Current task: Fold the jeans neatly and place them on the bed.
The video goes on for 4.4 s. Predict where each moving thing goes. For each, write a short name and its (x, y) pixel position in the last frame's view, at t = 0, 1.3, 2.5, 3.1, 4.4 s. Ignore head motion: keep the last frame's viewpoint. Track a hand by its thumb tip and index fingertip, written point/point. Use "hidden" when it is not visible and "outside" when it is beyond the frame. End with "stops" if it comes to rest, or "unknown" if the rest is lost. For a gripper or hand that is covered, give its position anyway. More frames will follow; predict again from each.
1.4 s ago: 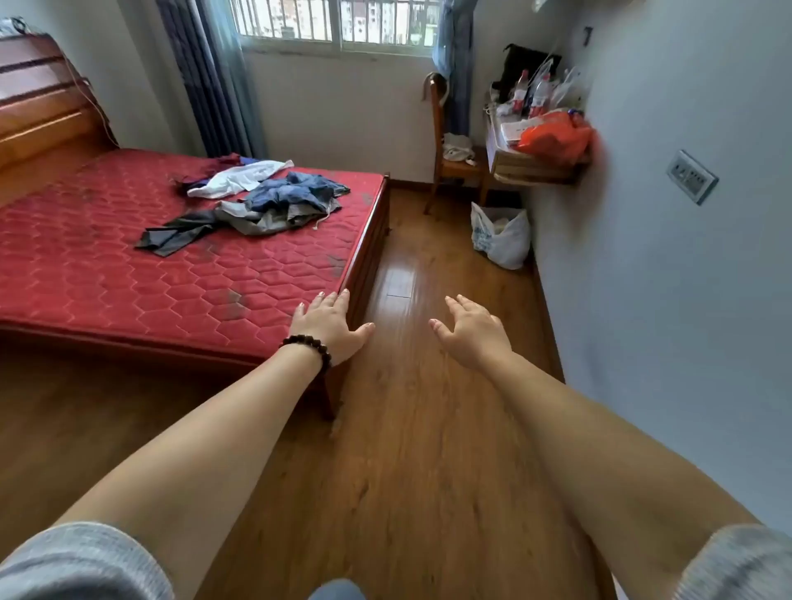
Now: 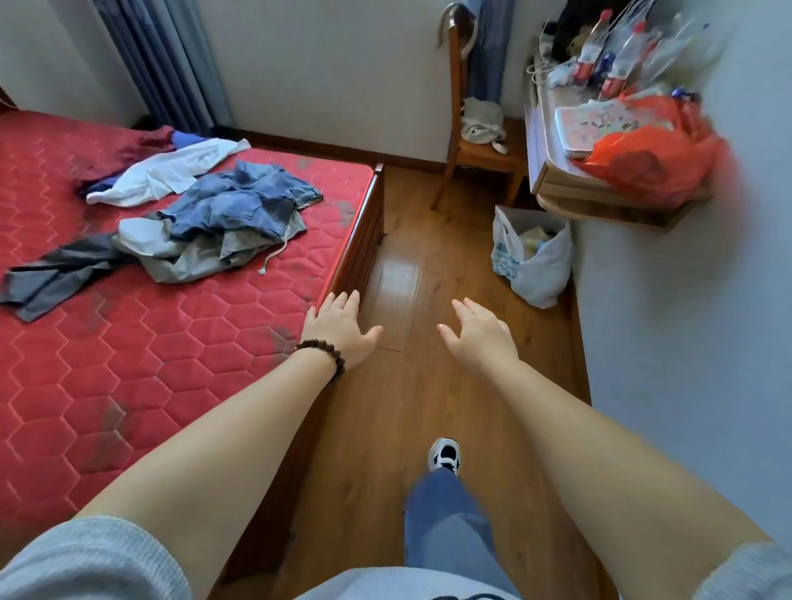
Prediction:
blue denim jeans: (241, 202) (241, 202) (241, 202) (246, 203) (219, 128)
left hand: (378, 322)/(353, 287) (271, 141)/(242, 140) (247, 159)/(219, 166) (281, 216)/(265, 214) (145, 91)/(146, 89)
right hand: (440, 321)/(456, 296) (308, 121)/(302, 111) (267, 131)/(254, 128) (302, 193)/(293, 193) (254, 48)/(246, 55)

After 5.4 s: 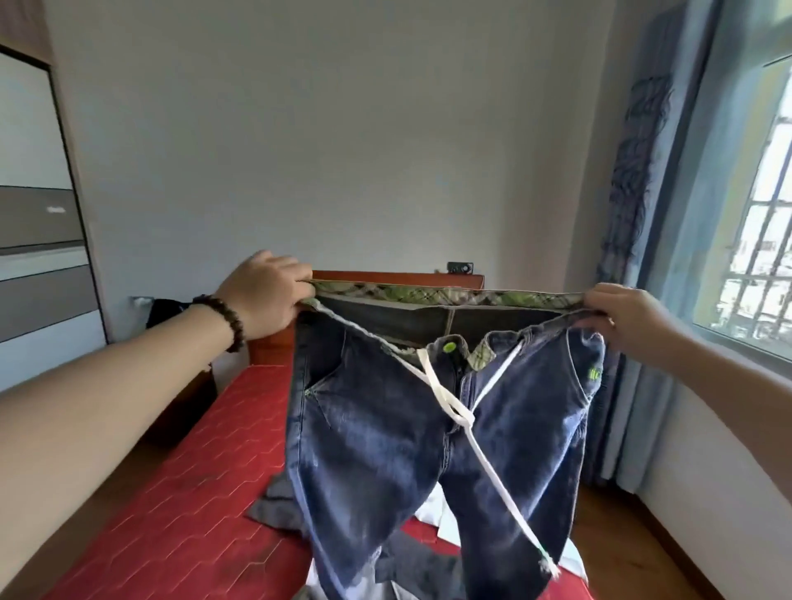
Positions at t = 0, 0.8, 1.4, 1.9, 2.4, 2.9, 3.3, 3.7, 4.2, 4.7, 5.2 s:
blue denim jeans: (443, 433) (444, 434) (464, 421) (467, 387) (443, 395) (430, 376) (395, 352) (256, 425) outside outside outside
left hand: (289, 302)/(299, 298) (331, 328)/(323, 324) (343, 281)/(344, 289) (430, 266)/(414, 263) (440, 278)/(433, 274) (402, 272)/(399, 266) (362, 192)/(362, 199) (63, 196)/(52, 247) outside outside (21, 493)/(26, 487)
right hand: (578, 320)/(585, 316) (575, 326)/(577, 323) (582, 294)/(591, 288) (502, 267)/(503, 279) (500, 270)/(530, 252) (491, 250)/(490, 245) (465, 206)/(467, 216) (305, 200)/(322, 223) outside (85, 499)/(99, 490) (103, 488)/(117, 472)

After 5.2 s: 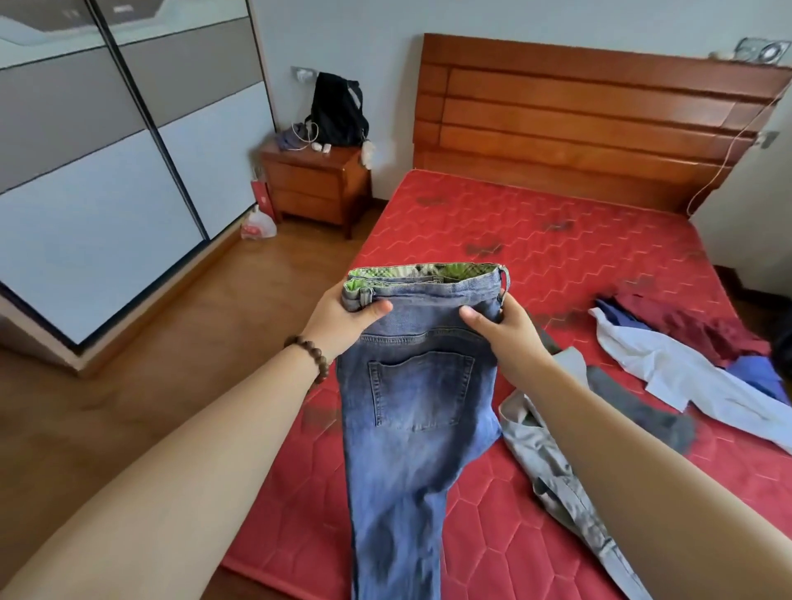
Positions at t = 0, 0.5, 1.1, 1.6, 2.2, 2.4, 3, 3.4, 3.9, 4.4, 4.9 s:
blue denim jeans: (411, 439) (409, 420) (400, 423) (400, 423) (400, 423) (400, 423) (400, 423) (400, 423) (400, 423) (396, 423) (390, 429)
left hand: (394, 299)/(383, 289) (377, 267)/(364, 284) (375, 307)/(359, 302) (380, 361)/(375, 348) (391, 369)/(392, 353) (389, 376)/(385, 360) (385, 457)/(384, 435) (380, 522)/(381, 495) outside/(373, 571) (359, 597)/outside outside
right hand: (459, 308)/(466, 293) (427, 265)/(434, 269) (415, 308)/(431, 300) (410, 359)/(416, 343) (394, 367)/(394, 353) (397, 377)/(408, 360) (394, 447)/(400, 428) (390, 515)/(395, 492) (379, 596)/(388, 565) outside/(422, 585) outside

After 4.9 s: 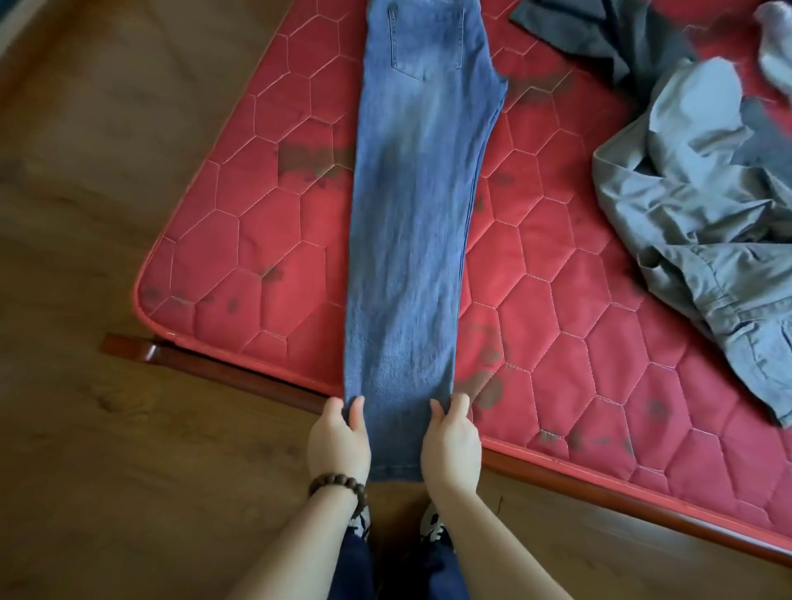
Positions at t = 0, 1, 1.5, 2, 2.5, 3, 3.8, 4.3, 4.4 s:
blue denim jeans: (411, 210) (415, 199) (420, 174) (426, 147) (424, 163) (424, 151) (414, 171) (415, 160) (415, 160)
left hand: (356, 392)/(350, 417) (336, 425)/(366, 392) (362, 272)/(366, 257) (388, 101)/(377, 128) (383, 178)/(374, 188) (367, 184)/(359, 198) (353, 270)/(349, 282) (385, 285)/(387, 254) (390, 292)/(395, 264)
right hand: (441, 398)/(446, 405) (466, 429)/(432, 412) (459, 288)/(449, 285) (470, 129)/(471, 136) (444, 180)/(453, 186) (449, 180)/(458, 202) (441, 270)/(445, 280) (407, 277)/(413, 248) (400, 284)/(405, 255)

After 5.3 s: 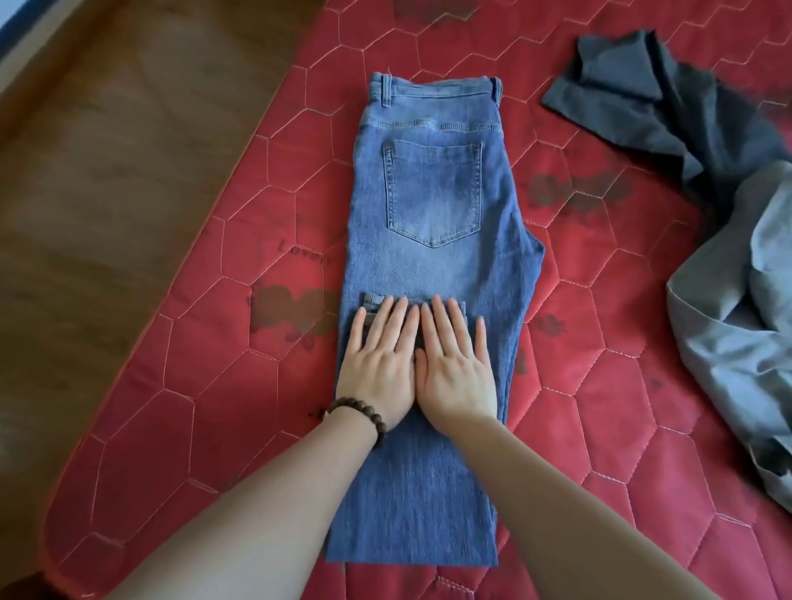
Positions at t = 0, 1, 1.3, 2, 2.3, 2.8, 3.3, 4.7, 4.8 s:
blue denim jeans: (431, 291) (431, 291) (431, 291) (431, 291) (428, 306) (436, 301) (428, 269) (426, 254) (421, 259)
left hand: (407, 349)/(408, 310) (399, 480)/(389, 419) (396, 495)/(391, 431) (309, 368)/(373, 339) (331, 357)/(410, 341) (370, 295)/(378, 308) (372, 268)/(365, 270) (361, 147)/(367, 121) (342, 151)/(333, 119)
right hand: (422, 345)/(428, 304) (419, 464)/(432, 413) (412, 478)/(422, 425) (536, 397)/(474, 348) (503, 391)/(436, 354) (501, 324)/(482, 324) (480, 278)/(489, 272) (474, 153)/(481, 140) (476, 157)/(488, 135)

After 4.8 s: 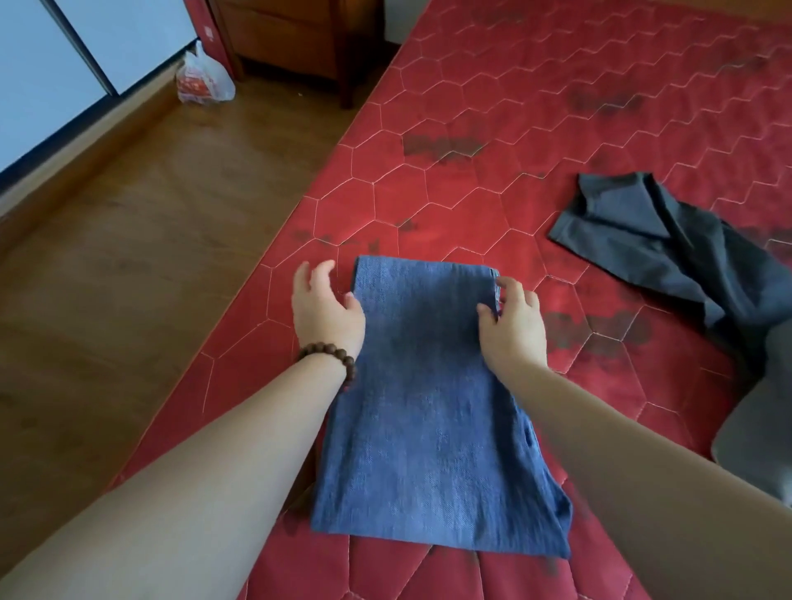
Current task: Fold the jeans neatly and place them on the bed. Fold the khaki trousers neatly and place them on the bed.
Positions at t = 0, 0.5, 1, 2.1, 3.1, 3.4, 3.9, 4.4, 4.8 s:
left hand: (346, 295)/(339, 263) (413, 323)/(405, 278) (397, 363)/(396, 338) (378, 463)/(371, 426) outside/(238, 529) outside outside outside outside
right hand: (486, 304)/(498, 280) (423, 321)/(429, 282) (449, 369)/(449, 334) (458, 466)/(482, 419) outside/(385, 561) outside outside outside outside

